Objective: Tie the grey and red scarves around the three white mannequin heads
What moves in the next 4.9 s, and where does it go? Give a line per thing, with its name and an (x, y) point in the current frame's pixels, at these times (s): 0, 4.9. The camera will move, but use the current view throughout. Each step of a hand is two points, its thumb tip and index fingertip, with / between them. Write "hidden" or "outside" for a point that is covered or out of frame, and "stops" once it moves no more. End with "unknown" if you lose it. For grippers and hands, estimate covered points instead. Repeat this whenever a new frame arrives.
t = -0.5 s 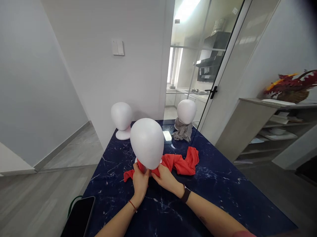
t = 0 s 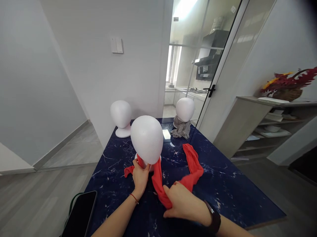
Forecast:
coral red scarf: (161, 186) (142, 165)
left hand: (149, 161)/(140, 160) (124, 155)/(130, 156)
right hand: (165, 218)/(166, 196) (153, 166)/(152, 182)

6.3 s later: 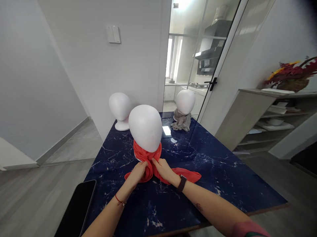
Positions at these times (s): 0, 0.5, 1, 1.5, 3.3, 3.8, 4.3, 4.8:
coral red scarf: (149, 162) (150, 164) (151, 161) (152, 161) (153, 161) (157, 161) (155, 161) (154, 159)
left hand: (149, 164)/(146, 168) (151, 169)/(152, 167) (159, 170)/(156, 178) (152, 175)/(155, 170) (146, 161)/(152, 155) (149, 166)/(158, 159) (147, 164)/(153, 157) (146, 162)/(151, 157)
right hand: (152, 157)/(154, 168) (156, 163)/(155, 167) (151, 166)/(149, 165) (153, 168)/(150, 163) (152, 162)/(152, 161) (155, 158)/(154, 164) unknown

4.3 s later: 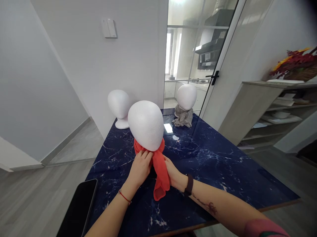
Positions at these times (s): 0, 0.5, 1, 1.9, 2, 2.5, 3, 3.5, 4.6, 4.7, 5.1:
coral red scarf: (157, 158) (156, 156) (157, 157) (153, 158) (153, 158) (154, 156) (152, 156) stops
left hand: (149, 162)/(155, 154) (148, 160)/(153, 155) (148, 160)/(155, 154) (151, 162)/(154, 157) (150, 162)/(154, 155) (151, 158)/(149, 151) (150, 157)/(142, 157) (149, 158)/(147, 159) (144, 156)/(144, 156) stops

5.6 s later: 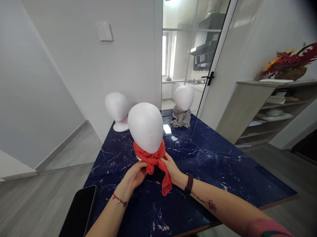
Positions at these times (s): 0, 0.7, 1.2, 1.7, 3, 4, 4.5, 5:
white mannequin head: (146, 128) (146, 128) (146, 128) (146, 128) (144, 128) (215, 109) (206, 109) (209, 111)
coral red scarf: (152, 159) (151, 160) (153, 160) (150, 159) (152, 161) (212, 135) (207, 132) (208, 134)
left hand: (149, 166)/(149, 161) (137, 162)/(132, 168) (153, 166)/(151, 167) (137, 159)/(136, 161) (139, 158)/(138, 150) (149, 159)/(147, 150) (147, 160)/(146, 152) (146, 160)/(148, 154)
right hand: (158, 158)/(157, 151) (160, 159)/(158, 152) (158, 158)/(157, 154) (156, 163)/(161, 169) (163, 151)/(160, 146) (217, 135)/(218, 132) (212, 131)/(213, 130) (234, 137)/(234, 135)

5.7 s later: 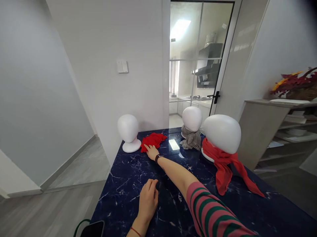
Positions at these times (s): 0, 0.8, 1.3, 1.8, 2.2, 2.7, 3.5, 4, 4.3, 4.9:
bright red scarf: (153, 141) (163, 181) (176, 175) (182, 181) (182, 185) (182, 182) (183, 176) (182, 169) stops
white mannequin head: (128, 130) (128, 130) (128, 130) (128, 130) (128, 130) (128, 130) (128, 130) (129, 129) (129, 129) (139, 140)
left hand: (154, 187)/(159, 180) (152, 185)/(155, 179) (134, 180)/(134, 175) (143, 181)/(148, 181) (155, 190)/(156, 180) (157, 194)/(158, 180) (142, 163)/(134, 160) (136, 143)/(121, 142) (136, 142)/(125, 139) unknown
right hand: (148, 151)/(145, 144) (176, 183)/(174, 167) (204, 164)/(199, 159) (194, 173)/(191, 155) (166, 210)/(167, 210) (169, 215)/(165, 181) (169, 207)/(168, 203) (168, 211)/(169, 203) (165, 207)/(168, 203) (167, 190)/(163, 185)

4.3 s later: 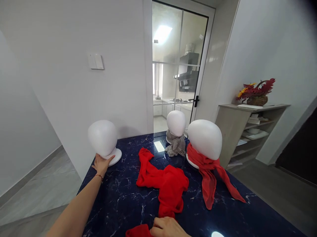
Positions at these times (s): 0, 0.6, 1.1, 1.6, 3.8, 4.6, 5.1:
bright red scarf: (169, 186) (166, 187) (195, 177) (192, 180) outside outside outside
white mannequin head: (103, 140) (114, 158) (136, 191) (136, 192) (141, 193) stops
right hand: outside/(153, 235) (151, 220)/(146, 214) (178, 174)/(175, 168) (171, 187)/(170, 187) outside unknown

